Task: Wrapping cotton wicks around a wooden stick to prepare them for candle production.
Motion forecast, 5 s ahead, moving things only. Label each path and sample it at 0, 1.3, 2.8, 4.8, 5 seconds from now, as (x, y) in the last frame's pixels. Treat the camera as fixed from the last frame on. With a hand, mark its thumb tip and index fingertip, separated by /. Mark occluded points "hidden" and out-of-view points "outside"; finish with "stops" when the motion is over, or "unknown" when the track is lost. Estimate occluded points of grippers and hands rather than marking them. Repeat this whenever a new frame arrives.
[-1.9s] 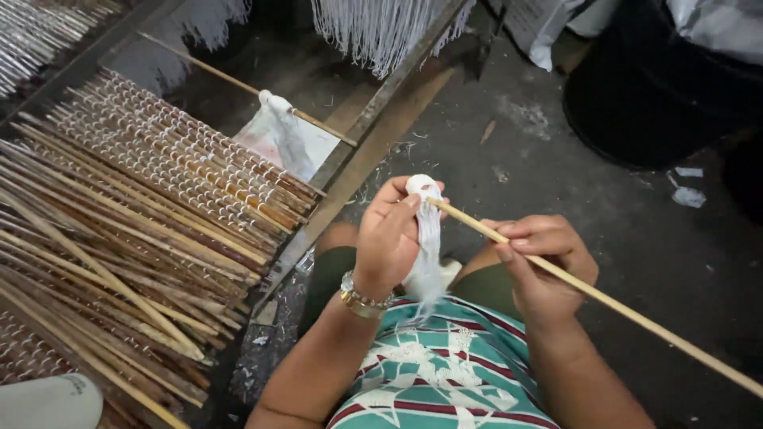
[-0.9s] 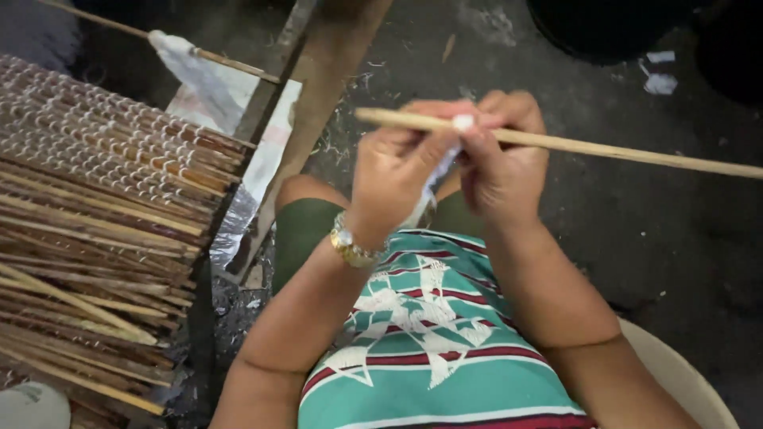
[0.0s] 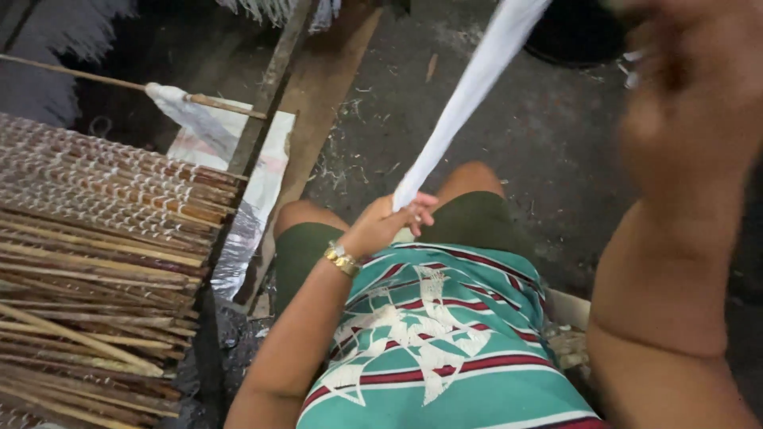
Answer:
light wooden stick: hidden (391, 137) (394, 132) hidden outside
bundle of white cotton wicks: (471, 95) (439, 175) (440, 184) hidden (549, 115)
left hand: (419, 204)/(435, 202) (412, 152)/(427, 152) (400, 148)/(416, 145) (306, 150)/(329, 169) (321, 181)/(339, 181)
right hand: (669, 31)/(645, 8) (486, 141)/(474, 126) (464, 144)/(481, 141) unknown

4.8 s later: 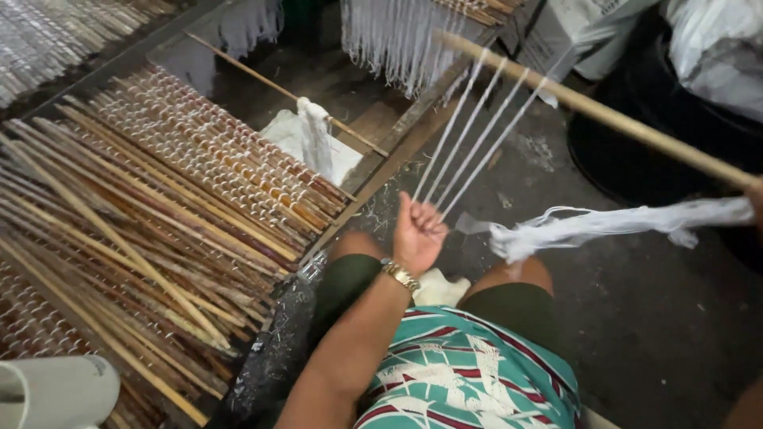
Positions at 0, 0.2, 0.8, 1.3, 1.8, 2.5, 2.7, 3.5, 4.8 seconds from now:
light wooden stick: hidden (655, 143) (585, 209) (537, 208) (531, 194) (527, 194) (529, 198) (550, 204) (559, 203)
bundle of white cotton wicks: hidden (636, 241) (586, 255) (569, 264) (589, 284) (568, 270) (558, 271) (565, 261) (541, 250)
left hand: (402, 194)/(416, 217) (391, 223)/(407, 229) (573, 226)/(580, 225) (558, 230)/(575, 239) (568, 237)/(577, 232) (560, 236)/(562, 233) (546, 236)/(553, 229) (506, 192)/(517, 197) (461, 159)/(465, 170)

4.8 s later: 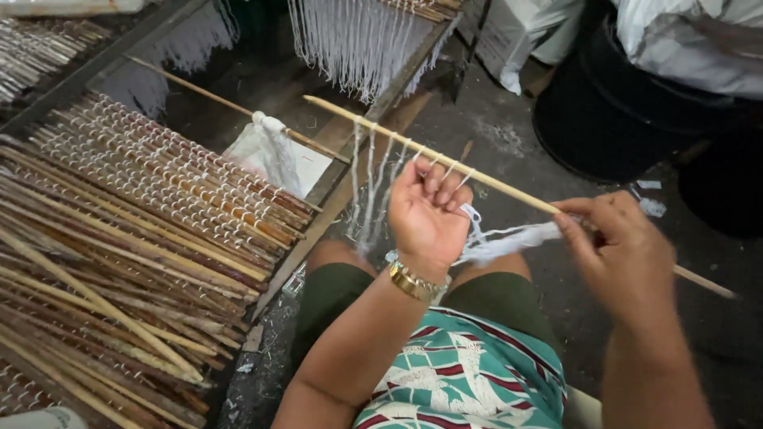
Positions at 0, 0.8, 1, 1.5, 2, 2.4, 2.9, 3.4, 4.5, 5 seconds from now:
light wooden stick: (519, 195) (520, 190) (496, 180) (460, 171) (456, 168) (445, 153) (461, 167) (493, 164) (433, 162) (426, 158)
bundle of white cotton wicks: (507, 244) (553, 238) (539, 276) (551, 260) (576, 243) (530, 265) (533, 261) (556, 265) (549, 273) (541, 268)
left hand: (416, 163)/(421, 173) (549, 209)/(564, 204) (526, 198)/(546, 195) (549, 249)/(550, 236) (564, 253)/(568, 243) (532, 231)/(537, 243) (525, 224)/(513, 203) (537, 216)/(541, 214) (557, 261)/(560, 254) (541, 252)/(528, 236)
right hand: (561, 220)/(557, 206) (582, 227)/(575, 209) (607, 235)/(589, 217) (604, 245)/(585, 223) (577, 240)/(580, 228) (596, 245)/(578, 228) (572, 234)/(587, 241) (599, 220)/(608, 239) (604, 228)/(580, 232) (582, 240)/(576, 235)

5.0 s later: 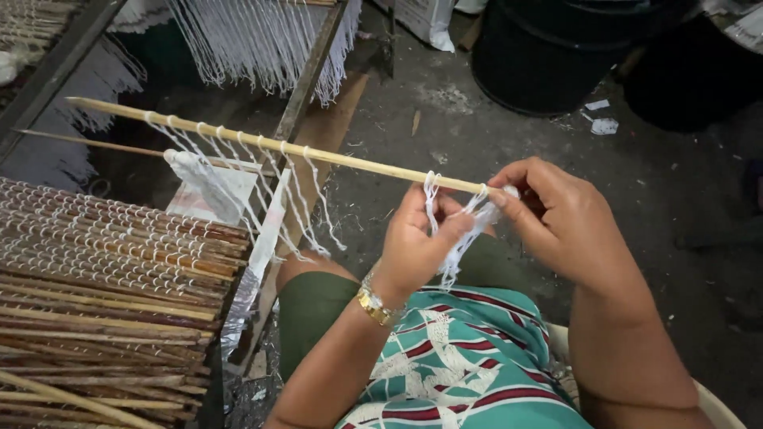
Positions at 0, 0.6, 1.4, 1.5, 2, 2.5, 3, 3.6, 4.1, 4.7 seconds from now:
light wooden stick: (328, 157) (350, 151) (372, 155) (384, 154) (397, 161) (395, 164) (370, 164) (379, 156) (440, 102) (395, 131)
bundle of white cotton wicks: (471, 232) (474, 237) (486, 232) (481, 232) (487, 231) (482, 235) (491, 235) (459, 223) (495, 189) (506, 199)
left hand: (467, 216)/(453, 204) (426, 199)/(438, 184) (429, 194)/(436, 183) (403, 180)/(415, 167) (424, 193)/(414, 191) (410, 178)/(413, 181) (410, 187)/(433, 204) (320, 169)/(332, 181) (341, 186)/(364, 213) (486, 169)/(499, 165)
right hand: (497, 195)/(494, 191) (497, 190)/(518, 192) (506, 185)/(529, 190) (511, 185)/(532, 188) (513, 186)/(535, 189) (511, 189)/(532, 193) (506, 190)/(523, 194) (496, 185)/(511, 183) (536, 121)/(552, 120) (533, 169)/(524, 154)

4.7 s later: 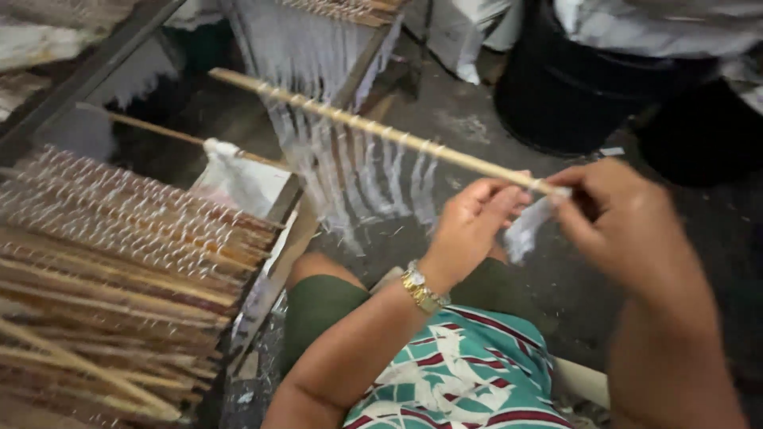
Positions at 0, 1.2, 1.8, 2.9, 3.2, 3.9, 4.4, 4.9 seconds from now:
light wooden stick: (429, 148) (334, 126) (314, 135) (324, 141) (356, 143) (403, 98) (323, 131) (294, 132)
bundle of white cotton wicks: (528, 224) (522, 227) (518, 233) (501, 243) (487, 232) (542, 200) (517, 223) (492, 237)
left hand: (512, 194)/(525, 191) (495, 222)/(509, 222) (501, 227)/(509, 224) (418, 187)/(423, 215) (398, 181)/(404, 200) (478, 211)/(491, 199) (514, 223)/(508, 217) (469, 198)/(481, 188)
right hand: (557, 199)/(550, 184) (514, 223)/(521, 208) (502, 220)/(520, 212) (515, 213)/(525, 212) (523, 205)/(531, 207) (582, 160)/(562, 154) (529, 212)/(528, 195) (526, 219)/(513, 209)

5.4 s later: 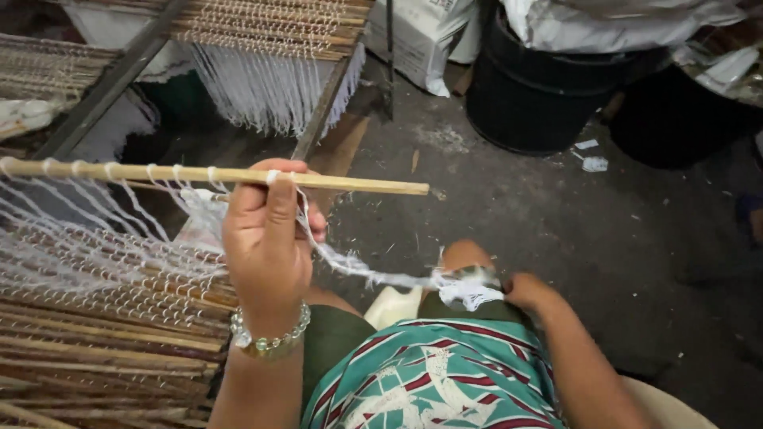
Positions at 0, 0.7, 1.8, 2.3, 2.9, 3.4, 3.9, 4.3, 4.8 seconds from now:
light wooden stick: (155, 173) (217, 145) (229, 162) (216, 169) (228, 89) outside (255, 20) (253, 55) (264, 56)
left hand: (278, 181)/(298, 174) (450, 219)/(455, 194) (404, 202)/(414, 206) (419, 212)/(420, 201) (380, 225)/(392, 250) (360, 292)/(355, 302) (366, 291)/(359, 301) (364, 291)/(356, 299) (362, 285)/(356, 296)
right hand: (499, 300)/(506, 293) (464, 202)/(454, 187) (464, 197)/(475, 198) (459, 201)/(465, 198) (461, 129)/(435, 108) outside outside (328, 71)/(323, 66) (328, 69)/(324, 69)

